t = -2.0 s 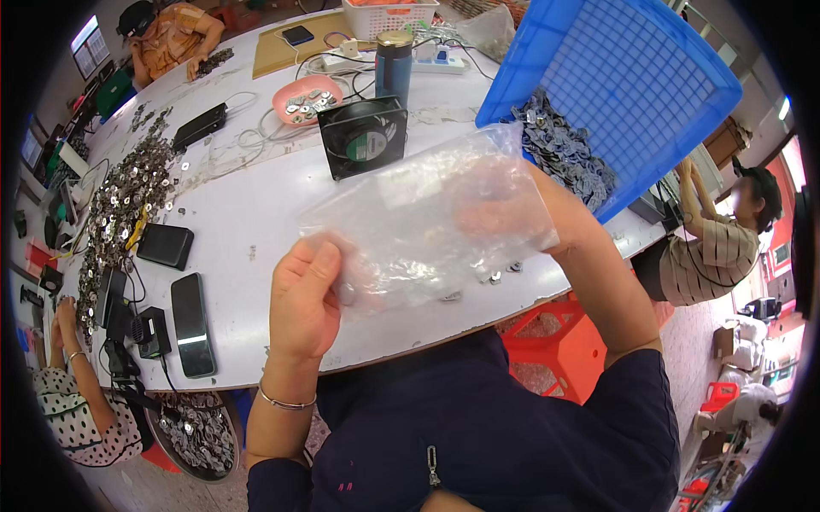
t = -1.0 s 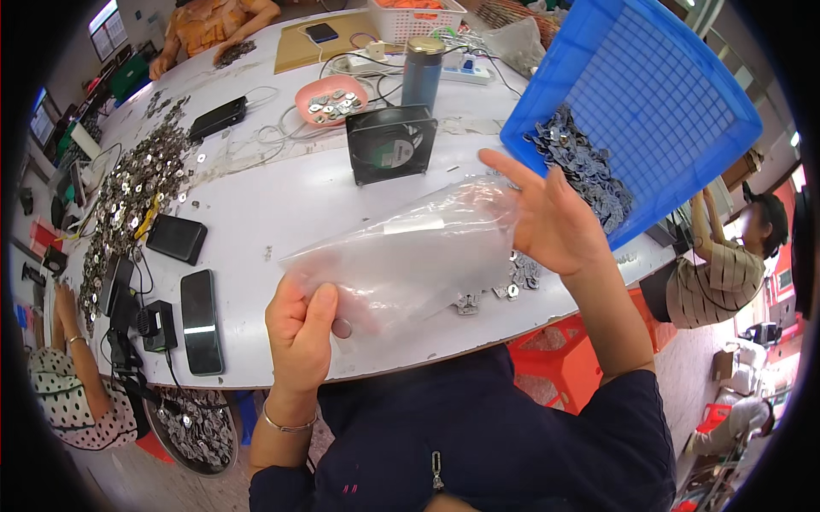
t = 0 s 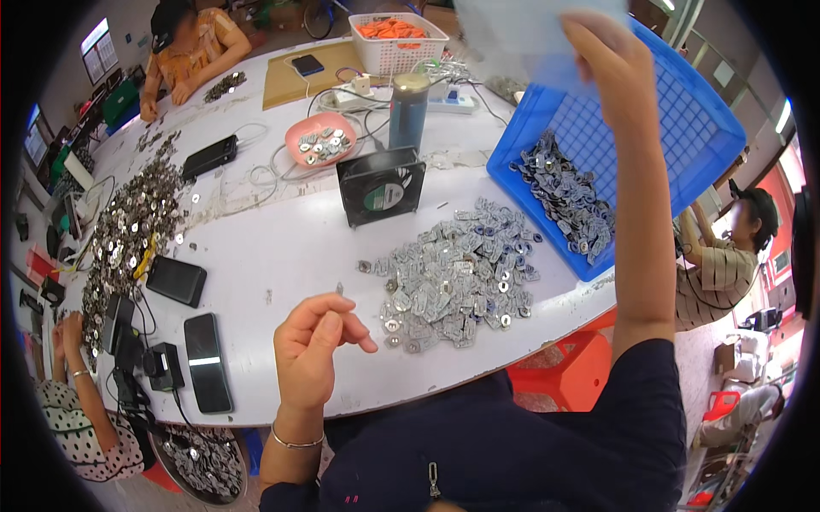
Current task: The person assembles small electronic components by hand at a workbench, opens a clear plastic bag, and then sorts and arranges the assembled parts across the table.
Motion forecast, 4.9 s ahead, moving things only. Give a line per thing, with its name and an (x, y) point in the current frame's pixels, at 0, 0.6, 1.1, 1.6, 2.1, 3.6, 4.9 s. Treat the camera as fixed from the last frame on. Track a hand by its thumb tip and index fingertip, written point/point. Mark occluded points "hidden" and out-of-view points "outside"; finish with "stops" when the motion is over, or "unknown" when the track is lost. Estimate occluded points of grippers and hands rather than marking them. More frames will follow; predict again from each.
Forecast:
clear plastic bag: (532, 41) (451, 152) (455, 152) (455, 145) (455, 145) hidden hidden
pile of small metal components: (455, 275) (455, 275) (455, 275) (455, 275) (455, 275) (451, 260) (436, 264)
left hand: (330, 314)/(348, 302) (364, 326)/(371, 322) (357, 330)/(362, 324) (355, 324)/(361, 321) (345, 314)/(353, 311) (384, 307)/(375, 267) (307, 312)/(307, 297)
right hand: (554, 29)/(550, 32) (439, 132)/(444, 129) (440, 124)/(454, 118) (458, 80)/(469, 78) (477, 106)/(484, 109) (446, 328)/(434, 298) (375, 351)/(361, 325)

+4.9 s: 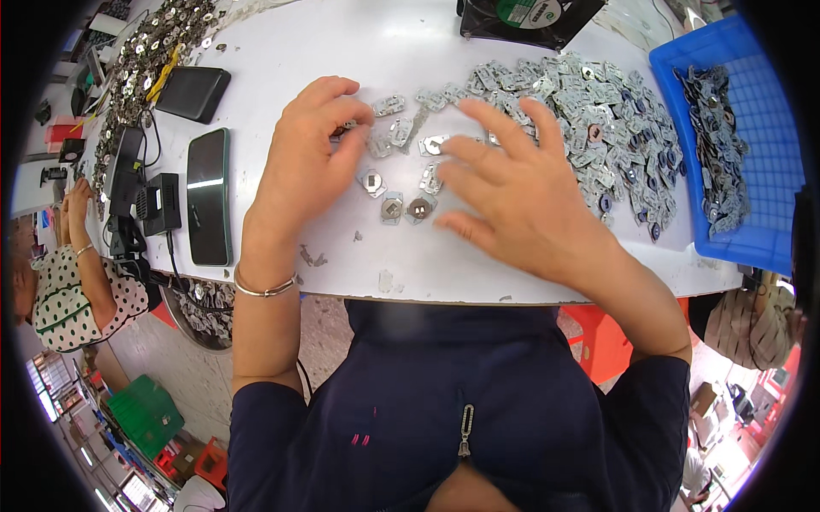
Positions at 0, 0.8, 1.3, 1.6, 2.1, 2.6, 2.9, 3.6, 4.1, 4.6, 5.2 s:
small metal component: hidden hidden hidden hidden (319, 137) (312, 137) (312, 137) (312, 137) (312, 137) (320, 110) (338, 92)
small metal component: (420, 207) (420, 207) (420, 207) (420, 207) (420, 207) (420, 207) (394, 203) (323, 194) (291, 195) stops
small metal component: (432, 180) (432, 180) (432, 180) (432, 180) (432, 180) (432, 180) (408, 230) hidden hidden hidden (311, 217)
pile of small metal components: (589, 134) (614, 123) (624, 133) (592, 122) stops
left hand: (365, 136)/(371, 114) (352, 154)/(354, 124) (333, 162)/(339, 128) (415, 199)/(395, 117) (327, 182)/(308, 122) (334, 206)/(338, 186) (389, 238)/(394, 208) (324, 210)/(328, 187) (302, 198)/(307, 179) (313, 126)/(307, 112) (275, 167)/(276, 153)
right hand: (450, 218)/(445, 175) (487, 170)/(460, 150) (503, 147)/(493, 121) (491, 208)/(478, 174) (466, 239)/(446, 205) (483, 239)/(472, 212) (487, 271)/(478, 250) (478, 209)/(457, 185) (473, 163)/(453, 144) (418, 123)/(396, 90) (427, 139)/(413, 120)

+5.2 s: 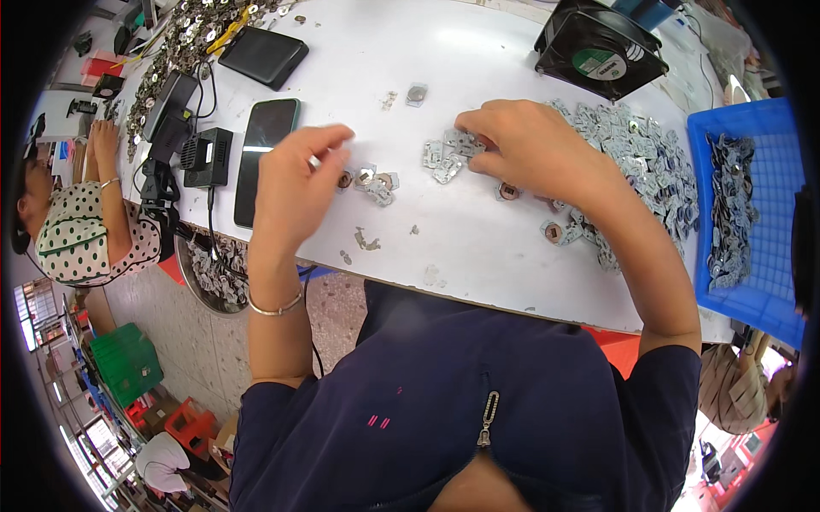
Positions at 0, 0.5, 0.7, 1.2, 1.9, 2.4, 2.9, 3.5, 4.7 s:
small metal component: (416, 93) (416, 93) (416, 93) (416, 93) (416, 93) (416, 93) (416, 93) (413, 97) (437, 109)
small metal component: (509, 191) (509, 191) (509, 191) (509, 191) (509, 191) (509, 191) (468, 155) (442, 121) (442, 121)
left hand: (340, 149)/(342, 136) (359, 217)/(354, 160) (361, 212)/(355, 160) (436, 224)/(443, 164) (487, 253)/(513, 191) (437, 240)/(429, 157) (343, 204)/(346, 165) (355, 214)/(358, 175) (261, 223)/(299, 167)
right hand: (486, 156)/(476, 135) (466, 163)/(458, 139) (498, 150)/(482, 117) (586, 262)/(586, 224) (589, 300)/(594, 265) (566, 284)/(569, 252) (495, 157)/(484, 147) (439, 116)/(415, 90) (471, 142)/(440, 95)

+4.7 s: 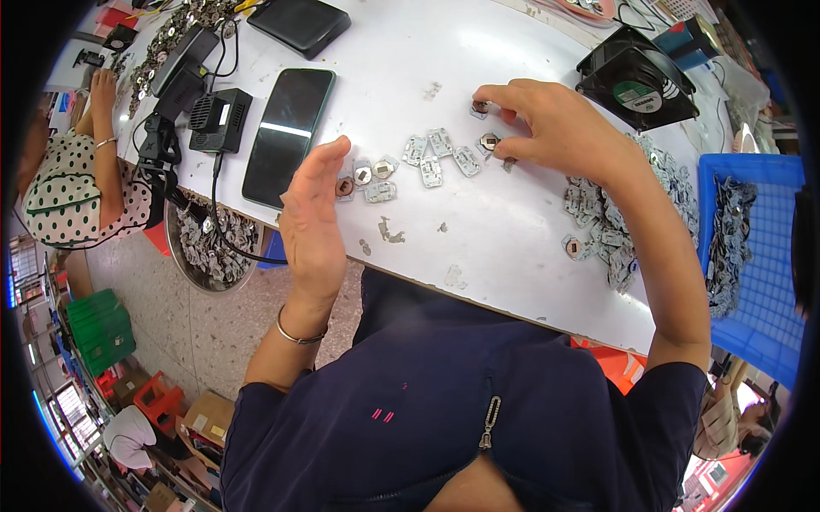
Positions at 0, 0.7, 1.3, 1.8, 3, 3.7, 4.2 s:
black square cooling fan: (637, 82) (637, 82) (637, 82) (637, 82) (633, 61) (656, 99) (656, 99)
small metal component: (480, 108) (456, 93) (434, 82) stops
pile of small metal components: (625, 211) (625, 211) (663, 211) (673, 203) (678, 217) stops
left hand: (284, 195)/(330, 141) (477, 173)/(495, 131) (539, 159)/(556, 110) (619, 219)/(629, 157) (559, 78)/(551, 72) (557, 242)/(586, 184) (554, 256)/(574, 178)
right hand: (507, 146)/(484, 95) (595, 156)/(595, 115) (554, 246)/(561, 216) (620, 227)/(626, 212) (646, 120)/(647, 118) (614, 242)/(614, 209) (616, 244)/(612, 205)

